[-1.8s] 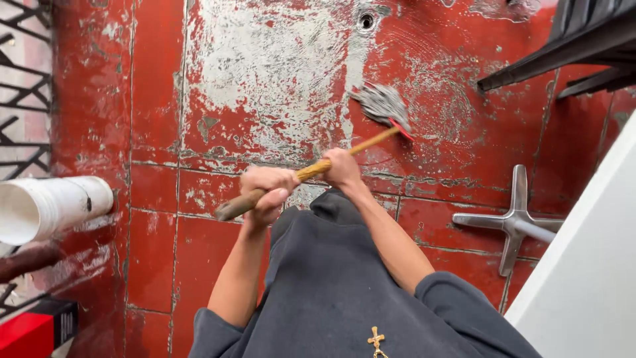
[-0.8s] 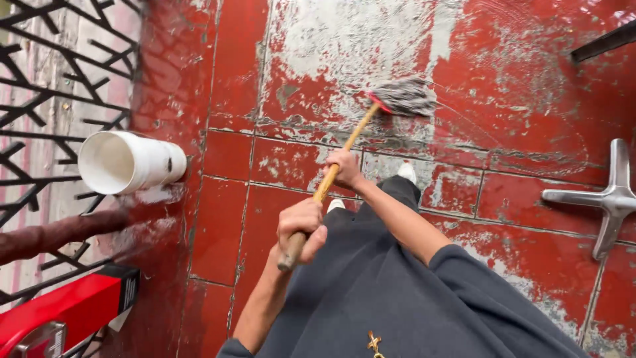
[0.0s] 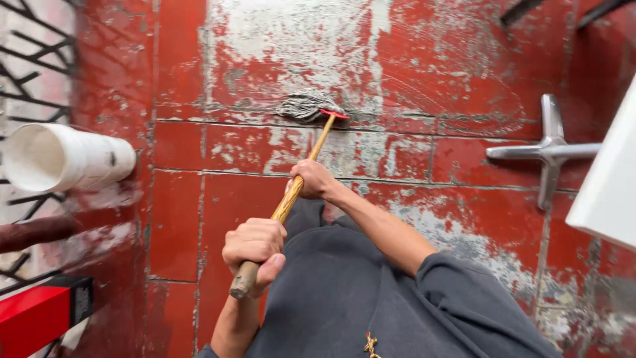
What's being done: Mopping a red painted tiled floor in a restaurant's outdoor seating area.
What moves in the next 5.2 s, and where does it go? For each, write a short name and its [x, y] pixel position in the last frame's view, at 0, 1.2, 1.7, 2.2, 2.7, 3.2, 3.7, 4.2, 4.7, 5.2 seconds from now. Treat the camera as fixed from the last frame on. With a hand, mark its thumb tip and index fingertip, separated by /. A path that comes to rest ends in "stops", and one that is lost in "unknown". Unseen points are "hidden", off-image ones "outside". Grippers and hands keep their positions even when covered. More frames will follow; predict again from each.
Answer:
string mop with wooden handle: [316, 150] [256, 228] [194, 271] [414, 275] [505, 280] [395, 324] [488, 290] [518, 275] [375, 273] [242, 306]
left hand: [281, 258]/[267, 263] outside outside outside outside outside [449, 346]/[446, 346] outside outside outside
right hand: [290, 185]/[294, 179] [257, 243]/[263, 239] [207, 294]/[213, 288] [362, 274]/[368, 274] [456, 271]/[462, 274] [341, 335]/[349, 337] [443, 300]/[450, 304] [468, 277]/[476, 268] [342, 268]/[352, 270] [245, 311]/[247, 299]

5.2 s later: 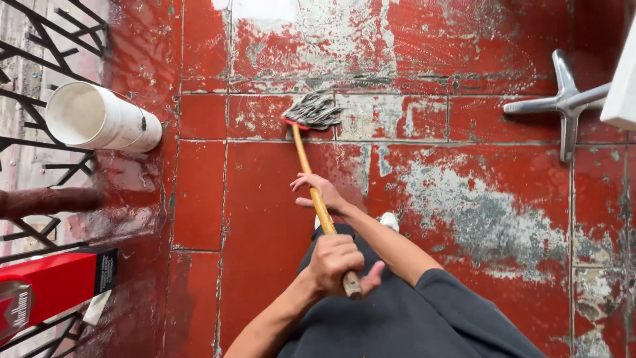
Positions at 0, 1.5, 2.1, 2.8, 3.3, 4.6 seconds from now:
string mop with wooden handle: [304, 164] [507, 186] [301, 188] [377, 204] [504, 194] [351, 186]
left hand: [374, 265]/[346, 271] [481, 243]/[462, 243] [353, 296]/[338, 309] [429, 317]/[408, 329] [482, 261]/[462, 259] [362, 293]/[350, 303]
right hand: [297, 201]/[297, 190] [455, 201]/[461, 204] [293, 222]/[299, 220] [357, 235]/[363, 236] [453, 208]/[460, 215] [324, 208]/[328, 203]

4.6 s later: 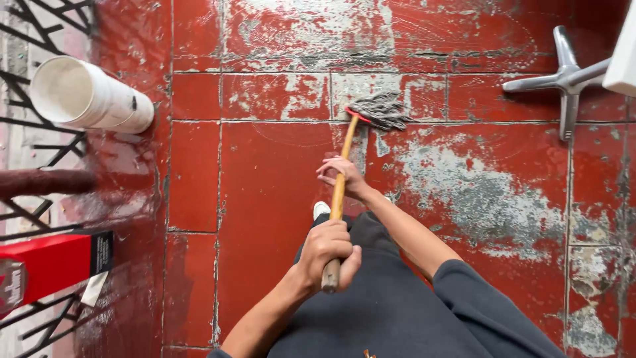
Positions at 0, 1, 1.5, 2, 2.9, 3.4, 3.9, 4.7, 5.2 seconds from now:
string mop with wooden handle: [346, 149] [430, 161] [479, 162] [326, 161] [409, 195] [627, 213] [569, 237] [619, 201] [513, 305]
left hand: [355, 251]/[343, 260] [484, 284]/[458, 279] [454, 238]/[442, 238] [324, 268]/[307, 279] [468, 315]/[439, 324] [633, 293]/[624, 289] [559, 342]/[549, 344] outside outside
right hand: [319, 178]/[323, 173] [402, 194]/[408, 193] [437, 181]/[447, 183] [312, 187]/[322, 188] [362, 232]/[363, 228] [570, 220]/[571, 222] [500, 246]/[507, 246] [550, 207]/[554, 209] [485, 308]/[481, 306]

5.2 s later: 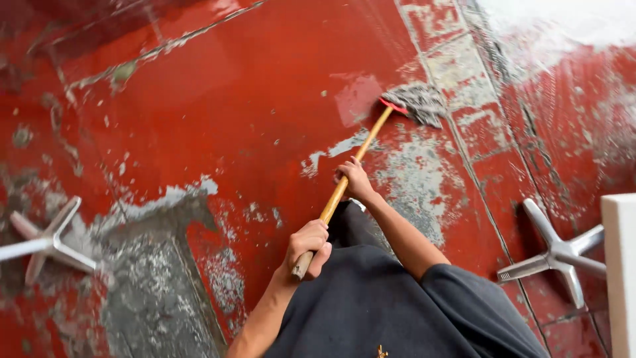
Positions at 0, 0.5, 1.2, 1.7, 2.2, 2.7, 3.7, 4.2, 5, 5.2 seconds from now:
string mop with wooden handle: [364, 149] [230, 260] [419, 221] [376, 243] outside outside outside outside outside outside
left hand: [329, 246]/[319, 252] outside [416, 305]/[405, 308] [387, 336]/[376, 340] outside outside outside outside outside outside
right hand: [336, 178]/[337, 174] [241, 299]/[247, 285] [398, 238]/[405, 236] [356, 251]/[373, 246] outside outside outside outside outside outside

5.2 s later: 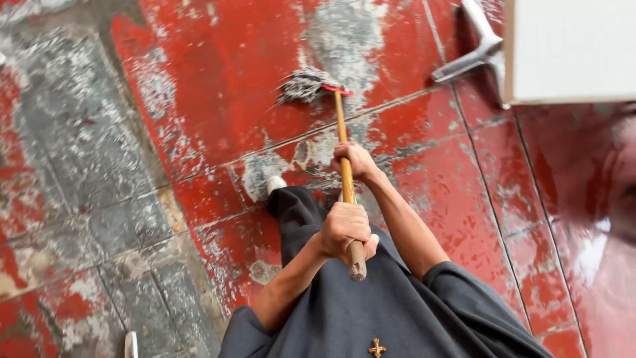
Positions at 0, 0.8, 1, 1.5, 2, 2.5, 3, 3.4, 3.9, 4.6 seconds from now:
string mop with wooden handle: [342, 133] [408, 214] [419, 213] [476, 184] [378, 223] [202, 327] outside outside outside outside
left hand: [372, 236]/[354, 240] [358, 317]/[345, 322] [380, 315]/[367, 318] [477, 235]/[471, 235] [375, 321]/[370, 327] outside outside outside outside outside
right hand: [334, 164]/[341, 163] [363, 220]/[370, 223] [378, 220]/[385, 223] [459, 208]/[475, 183] [358, 232]/[357, 230] [239, 319]/[234, 322] [265, 353]/[259, 356] [278, 353]/[276, 355] outside outside

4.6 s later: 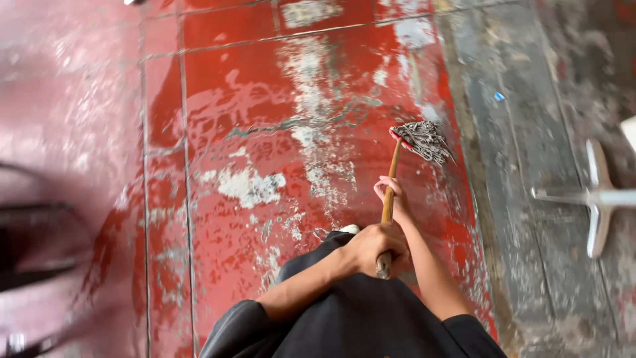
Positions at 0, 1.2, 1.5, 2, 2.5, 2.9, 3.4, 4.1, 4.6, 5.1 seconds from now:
string mop with wooden handle: [393, 172] [356, 177] [315, 176] [207, 157] [136, 132] [22, 93] outside outside outside outside
left hand: [399, 264]/[395, 263] [366, 200]/[353, 209] [277, 195]/[268, 200] [157, 181]/[148, 184] [83, 115]/[86, 126] outside outside outside outside outside
right hand: [376, 187]/[380, 182] [372, 168]/[363, 175] [343, 154]/[331, 156] [239, 141]/[240, 152] [165, 127]/[171, 134] [40, 93]/[51, 107] [25, 82]/[32, 83] outside/[57, 4] outside outside

